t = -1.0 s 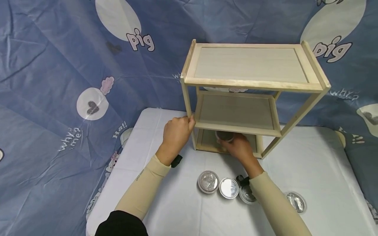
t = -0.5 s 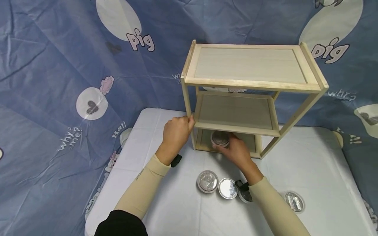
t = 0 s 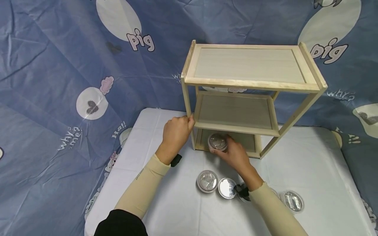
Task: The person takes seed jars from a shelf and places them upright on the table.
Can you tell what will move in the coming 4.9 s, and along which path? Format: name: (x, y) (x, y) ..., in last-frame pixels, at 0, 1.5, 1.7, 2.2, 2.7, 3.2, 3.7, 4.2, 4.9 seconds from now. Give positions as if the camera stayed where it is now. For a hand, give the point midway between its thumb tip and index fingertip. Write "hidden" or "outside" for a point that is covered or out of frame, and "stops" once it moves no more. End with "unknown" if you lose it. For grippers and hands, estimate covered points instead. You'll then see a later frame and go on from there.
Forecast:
clear seed jar with silver lid: (217, 143) (193, 163) (190, 166) (187, 170) (185, 176) (185, 178) stops
right hand: (214, 142) (190, 163) (187, 166) (184, 171) (182, 178) (182, 180) (182, 180) (184, 179) (186, 175)

